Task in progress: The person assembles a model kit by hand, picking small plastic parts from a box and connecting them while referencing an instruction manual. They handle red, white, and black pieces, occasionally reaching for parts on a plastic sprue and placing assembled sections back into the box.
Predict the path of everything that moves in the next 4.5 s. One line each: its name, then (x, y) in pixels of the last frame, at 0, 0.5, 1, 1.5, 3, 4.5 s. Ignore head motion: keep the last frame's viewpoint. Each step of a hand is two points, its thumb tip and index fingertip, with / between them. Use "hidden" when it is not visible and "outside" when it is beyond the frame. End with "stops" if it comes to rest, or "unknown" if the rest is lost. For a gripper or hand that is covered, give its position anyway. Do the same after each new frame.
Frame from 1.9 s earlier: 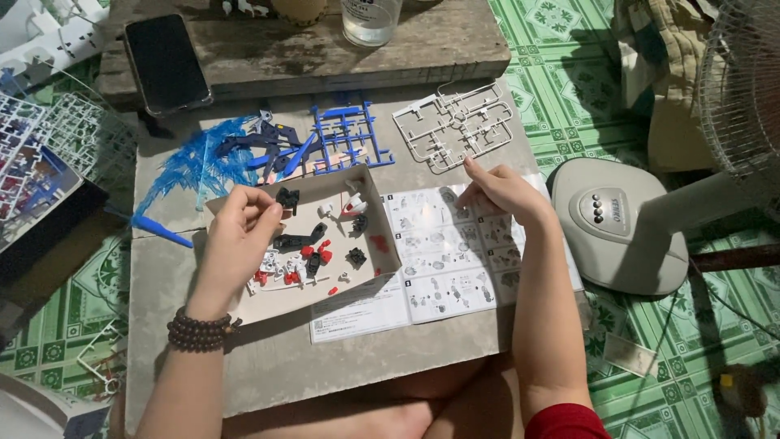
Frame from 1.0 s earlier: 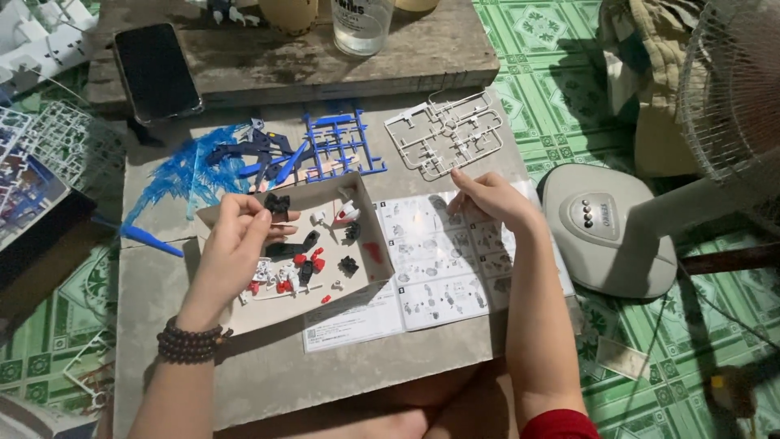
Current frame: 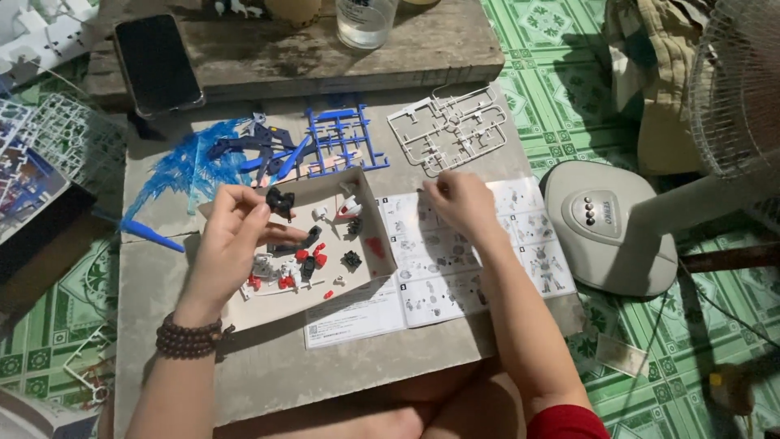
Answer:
small black model subassembly: (280, 201) (288, 210) (293, 211) (296, 211) (293, 203) (304, 211)
left hand: (262, 207)/(259, 201) (274, 209)/(271, 208) (277, 209)/(275, 205) (280, 209)/(278, 205) (290, 216)/(292, 197) (292, 216)/(292, 212)
right hand: (426, 189)/(439, 197) (425, 183)/(427, 153) (399, 209)/(400, 193) (399, 205)/(404, 191) (396, 194)/(398, 188) (449, 152)/(454, 192)

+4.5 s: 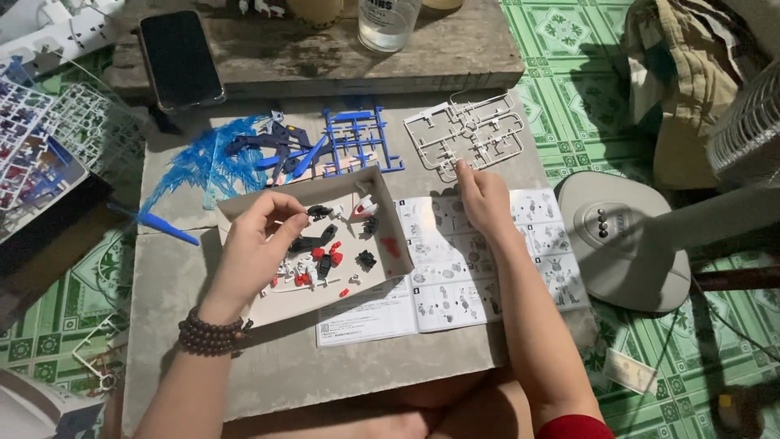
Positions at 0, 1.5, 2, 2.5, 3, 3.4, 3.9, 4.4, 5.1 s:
small black model subassembly: (317, 213) (303, 213) (307, 208) (302, 206) (299, 203) (317, 215) (314, 210) (311, 210) (308, 207)
left hand: (304, 218)/(305, 215) (283, 213)/(305, 200) (293, 214)/(303, 200) (290, 213)/(295, 201) (289, 210)/(291, 200) (303, 224)/(311, 214) (304, 217)/(307, 209) stops

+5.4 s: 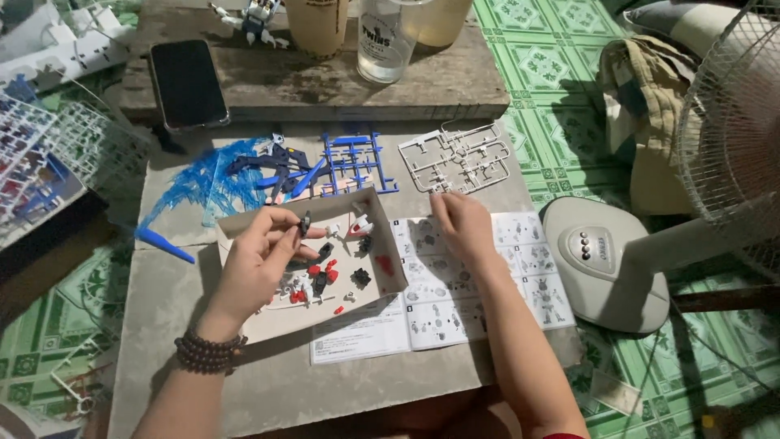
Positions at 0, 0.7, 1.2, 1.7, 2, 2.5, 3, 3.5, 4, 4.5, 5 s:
small black model subassembly: (305, 224) (349, 277) (350, 263) (309, 236) (306, 229) (293, 220) (298, 221) (297, 223) (301, 226) (279, 218) (275, 217)
left hand: (297, 228)/(303, 224) (333, 282)/(343, 276) (330, 269)/(340, 262) (311, 245)/(314, 220) (305, 238)/(307, 216) (288, 224)/(290, 210) (297, 230)/(297, 211) (296, 230)/(298, 212) (300, 231)/(302, 214) (285, 227)/(280, 212) (279, 222)/(278, 211)
right hand: (434, 196)/(441, 218) (372, 286)/(357, 278) (372, 262)/(362, 264) (378, 239)/(377, 235) (405, 211)/(398, 214) (462, 181)/(446, 191) (508, 182)/(512, 177) (520, 190)/(519, 182) (449, 193)/(439, 186) (408, 246)/(413, 224) (396, 245)/(399, 227)

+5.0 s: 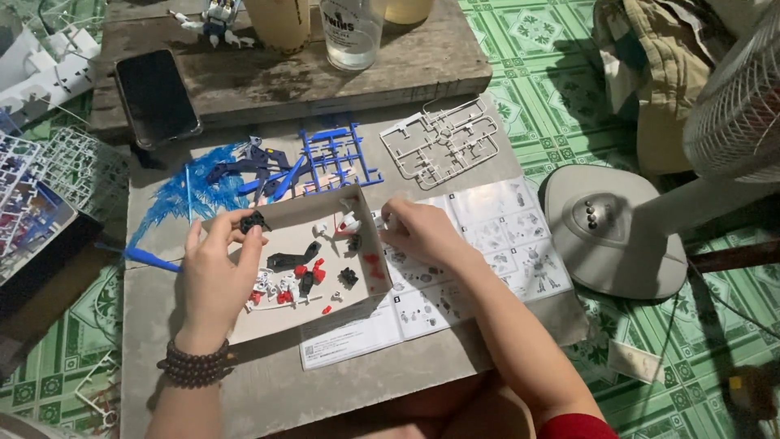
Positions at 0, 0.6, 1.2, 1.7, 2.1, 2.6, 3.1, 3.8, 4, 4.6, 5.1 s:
small black model subassembly: (252, 223) (257, 225) (263, 226) (265, 224) (266, 227) (267, 226) (273, 233) stops
left hand: (256, 228)/(255, 216) (259, 232)/(260, 219) (265, 237)/(261, 217) (264, 235)/(262, 215) (265, 238)/(262, 218) (266, 239)/(262, 219) (275, 243)/(275, 229) (264, 238)/(264, 224) (269, 236)/(268, 222) stops
right hand: (386, 237)/(387, 219) (399, 201)/(403, 200) (384, 230)/(387, 210) (382, 226)/(387, 211) (382, 226)/(386, 210) (382, 225)/(383, 207) (415, 197)/(413, 186) (522, 151)/(514, 153) (502, 147)/(499, 147) (398, 224)/(404, 192) (391, 237)/(404, 216)

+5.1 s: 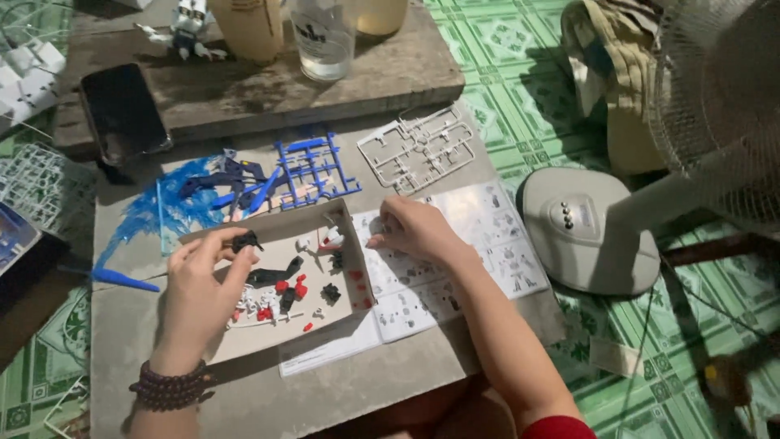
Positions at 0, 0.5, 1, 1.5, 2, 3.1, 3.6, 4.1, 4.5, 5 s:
small black model subassembly: (245, 241) (244, 240) (233, 237) (238, 236) (244, 236) (256, 254) (261, 249) (258, 245) (260, 247) (264, 260)
left hand: (247, 251)/(247, 235) (246, 245)/(246, 232) (237, 246)/(235, 229) (242, 246)/(232, 232) (246, 246)/(240, 231) (264, 261)/(260, 247) (266, 259)/(272, 240) (258, 254)/(266, 225) (259, 255)/(273, 227) (270, 271)/(276, 239)
right hand: (372, 241)/(384, 220) (378, 226)/(381, 212) (424, 167)/(419, 181) (433, 164)/(424, 174) (424, 170)/(424, 193) (390, 198)/(401, 211) (391, 197)/(402, 212) (390, 197)/(400, 212) stops

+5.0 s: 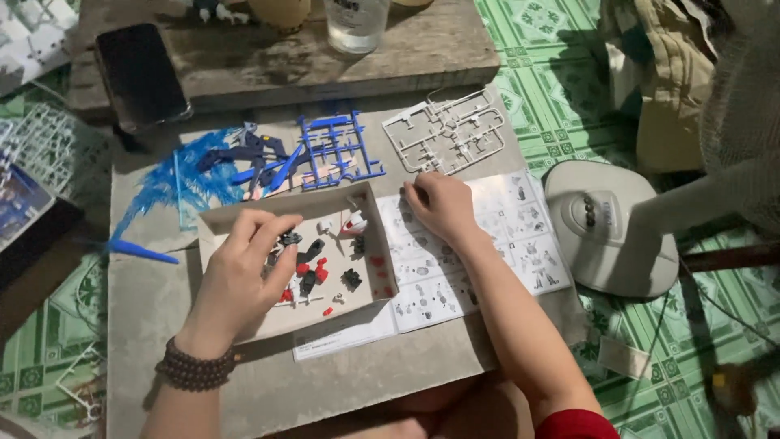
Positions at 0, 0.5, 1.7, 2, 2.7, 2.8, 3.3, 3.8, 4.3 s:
small black model subassembly: (289, 238) (289, 236) (285, 231) (291, 236) (280, 237) (283, 238) (303, 256) (303, 252) (310, 261)
small black plastic piece: (358, 245) (358, 245) hidden hidden hidden hidden (363, 246) (372, 219) (331, 261)
left hand: (295, 250)/(302, 217) (301, 247)/(299, 213) (297, 242)/(293, 212) (301, 247)/(299, 214) (294, 247)/(290, 215) (298, 251)/(291, 218) (308, 271)/(308, 241) (309, 265)/(309, 234) (314, 274)/(321, 236)
right hand: (411, 184)/(419, 197) (410, 187)/(422, 198) (374, 261)/(376, 247) (383, 254)/(381, 248) (367, 257)/(371, 252) (361, 242)/(379, 252) (366, 253)/(366, 240) (391, 263)/(371, 214) (339, 273)/(318, 247)

